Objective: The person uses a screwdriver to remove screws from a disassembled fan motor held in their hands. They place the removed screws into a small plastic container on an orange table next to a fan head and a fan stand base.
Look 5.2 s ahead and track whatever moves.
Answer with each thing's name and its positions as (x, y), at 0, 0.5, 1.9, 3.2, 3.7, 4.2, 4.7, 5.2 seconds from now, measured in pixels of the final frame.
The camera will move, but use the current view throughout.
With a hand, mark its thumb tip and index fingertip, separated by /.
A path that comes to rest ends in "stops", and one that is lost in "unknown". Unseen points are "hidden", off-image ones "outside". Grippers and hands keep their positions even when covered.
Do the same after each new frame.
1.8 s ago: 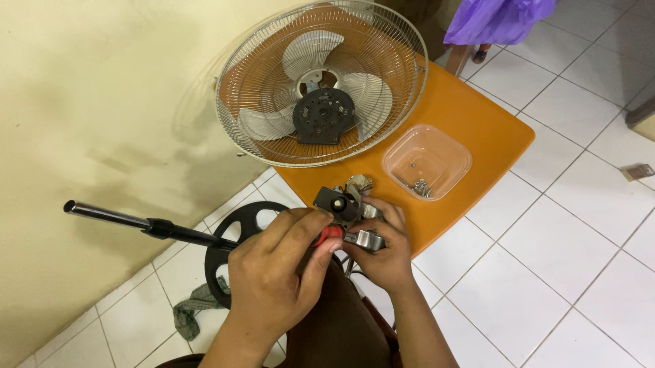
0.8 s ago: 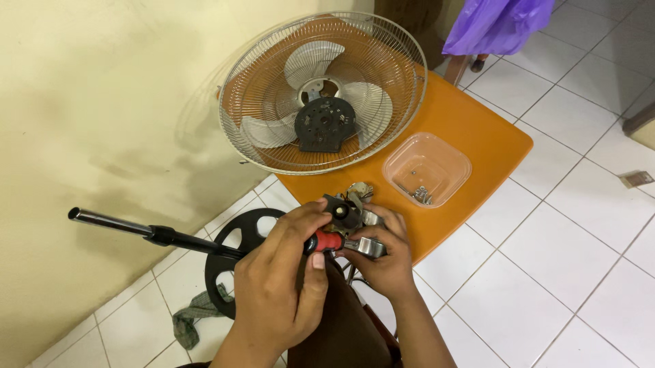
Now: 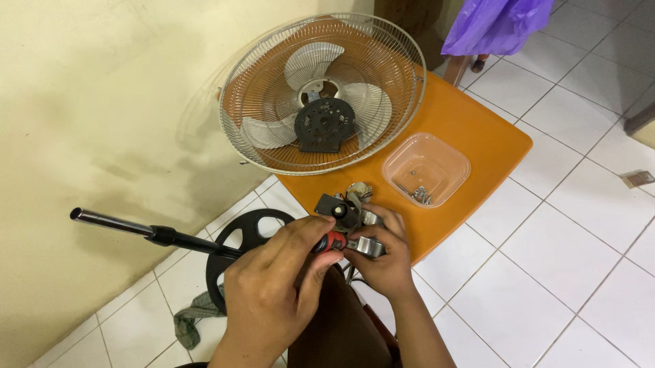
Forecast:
left hand: (340, 253)/(323, 222) (331, 237)/(321, 206) (337, 245)/(328, 202) (342, 245)/(327, 229) (324, 251)/(327, 196) (349, 247)/(322, 224) (320, 249)/(320, 195) (338, 241)/(335, 199)

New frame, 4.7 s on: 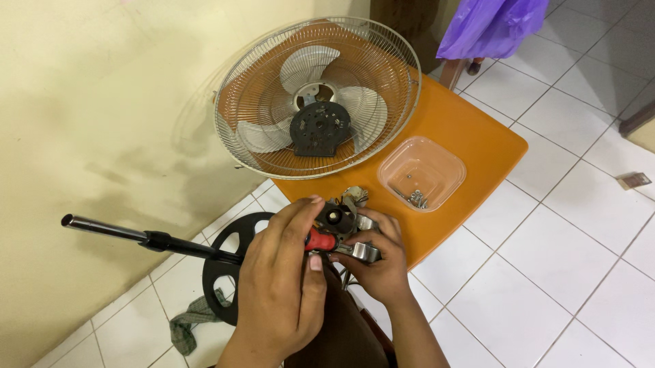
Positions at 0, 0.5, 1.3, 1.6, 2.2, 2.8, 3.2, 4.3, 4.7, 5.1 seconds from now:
red and black screwdriver: (320, 241) (328, 241) (331, 247) (332, 250) (324, 245) (322, 247) (318, 251) (332, 249) (323, 241) (324, 245)
left hand: (314, 256)/(313, 202) (332, 248)/(328, 206) (330, 258)/(329, 212) (347, 260)/(325, 230) (317, 254)/(310, 205) (333, 254)/(310, 227) (310, 260)/(310, 204) (347, 261)/(329, 229) (315, 251)/(311, 199) (336, 251)/(318, 217)

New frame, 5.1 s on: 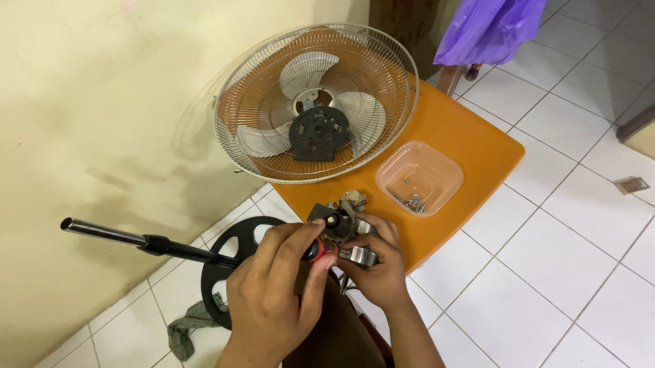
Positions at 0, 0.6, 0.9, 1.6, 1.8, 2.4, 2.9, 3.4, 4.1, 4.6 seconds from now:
red and black screwdriver: (322, 249) (321, 244) (323, 244) (319, 241) (319, 238) (319, 243) (321, 252) (312, 247) (311, 256) (317, 254)
left hand: (335, 255)/(317, 221) (305, 250)/(311, 207) (313, 253)/(315, 210) (330, 243)/(307, 214) (311, 245)/(300, 202) (330, 252)/(305, 209) (339, 258)/(314, 230) (305, 260)/(295, 213) (317, 257)/(304, 231) (333, 259)/(311, 235)

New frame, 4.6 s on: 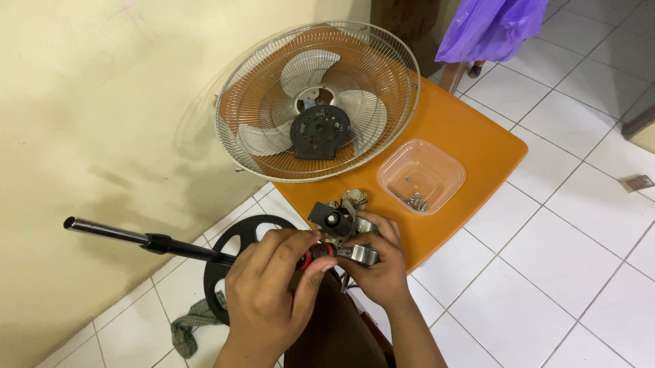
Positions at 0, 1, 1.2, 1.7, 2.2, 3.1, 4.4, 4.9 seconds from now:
red and black screwdriver: (317, 254) (314, 244) (318, 246) (313, 259) (308, 260) (303, 257) (302, 251) (305, 250)
left hand: (334, 259)/(311, 235) (302, 253)/(296, 207) (311, 254)/(309, 219) (305, 266)/(303, 230) (331, 266)/(296, 236) (301, 259)/(295, 240) (293, 261)/(291, 231) (299, 256)/(292, 226)

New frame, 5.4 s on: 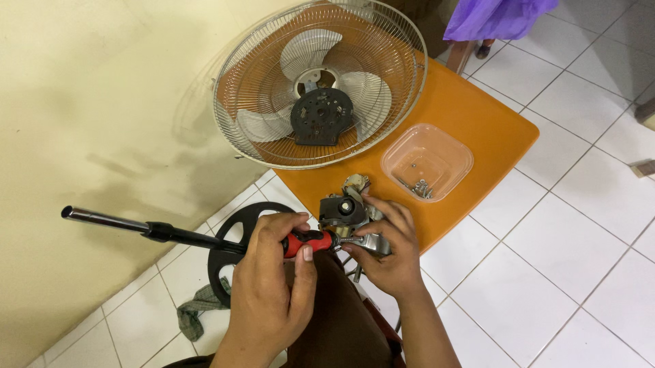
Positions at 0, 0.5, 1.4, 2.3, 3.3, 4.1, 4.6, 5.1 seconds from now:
red and black screwdriver: (310, 241) (314, 246) (313, 244) (305, 242) (299, 248) (338, 237) (367, 189) (333, 187)
metal fan motor: (355, 219) (355, 220) (355, 220) (356, 221) (357, 222) (371, 228) stops
small metal screw: hidden hidden hidden hidden (359, 241) (406, 218) (435, 171) hidden
left hand: (305, 249)/(298, 217) (323, 246)/(302, 221) (322, 243)/(300, 217) (298, 240)/(283, 221) (290, 246)/(274, 229) (332, 242)/(309, 219) (366, 193)/(347, 166) (332, 192)/(312, 170)
right hand: (342, 249)/(359, 235) (343, 249)/(360, 237) (343, 249)/(363, 237) (354, 244)/(361, 238) (356, 246)/(364, 234) (401, 222)/(410, 213) (438, 171)/(441, 162) (437, 160)/(434, 156)

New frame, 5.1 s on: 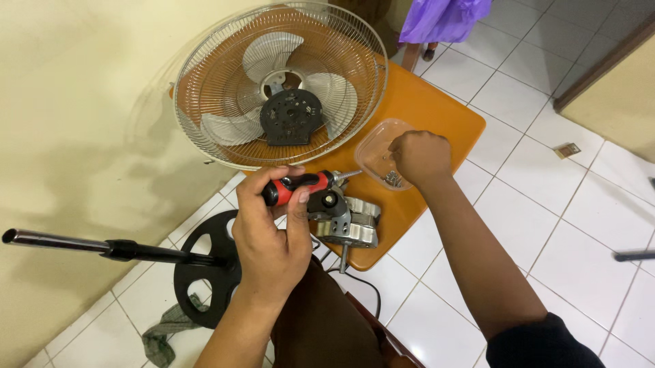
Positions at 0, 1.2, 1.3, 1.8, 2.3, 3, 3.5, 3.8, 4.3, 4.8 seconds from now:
red and black screwdriver: (304, 185) (254, 247) (268, 245) (296, 222) (305, 217) (302, 213) (290, 223) (273, 225) (283, 244) (321, 205)
metal fan motor: (343, 216) (335, 228) (337, 230) (332, 231) (332, 232) (334, 229) (329, 228) (330, 224) (334, 224) (346, 230)
left hand: (303, 190)/(281, 170) (228, 224)/(224, 200) (253, 219)/(251, 198) (341, 230)/(300, 200) (340, 220)/(309, 184) (336, 222)/(317, 178) (326, 227)/(298, 198) (282, 227)/(278, 207) (287, 256)/(249, 230) (334, 213)/(304, 190)
right hand: (397, 155)/(394, 152) (330, 247)/(344, 199) (330, 248)/(345, 200) (332, 242)/(349, 206) (327, 253)/(356, 209) (319, 254)/(358, 214) (322, 255)/(346, 212) stops

